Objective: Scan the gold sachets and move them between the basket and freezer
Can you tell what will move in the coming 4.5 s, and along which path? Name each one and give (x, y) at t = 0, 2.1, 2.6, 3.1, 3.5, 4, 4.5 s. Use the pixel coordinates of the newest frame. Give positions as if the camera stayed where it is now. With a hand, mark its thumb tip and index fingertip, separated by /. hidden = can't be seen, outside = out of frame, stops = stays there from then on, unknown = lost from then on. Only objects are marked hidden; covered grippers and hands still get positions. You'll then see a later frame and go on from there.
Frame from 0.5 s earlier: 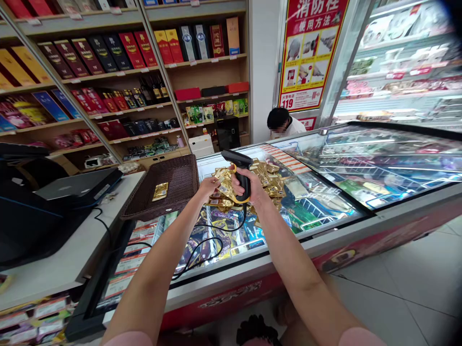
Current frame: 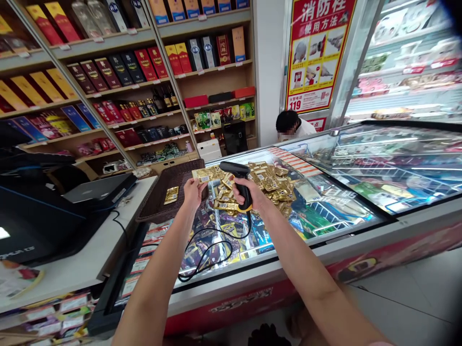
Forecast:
black and yellow barcode scanner: (240, 179) (236, 184) (254, 171) (250, 173) (227, 187) (219, 196) (218, 198)
gold sachet: (204, 174) hidden (173, 193) (173, 193) hidden hidden hidden
gold sachet: hidden hidden (228, 185) (220, 181) (190, 177) (187, 181) (187, 182)
right hand: (235, 180)/(233, 183) (230, 184)/(228, 185) (251, 169)/(246, 171) (246, 173)/(241, 173) (220, 191)/(224, 195) (212, 200)/(220, 208) (212, 204)/(221, 213)

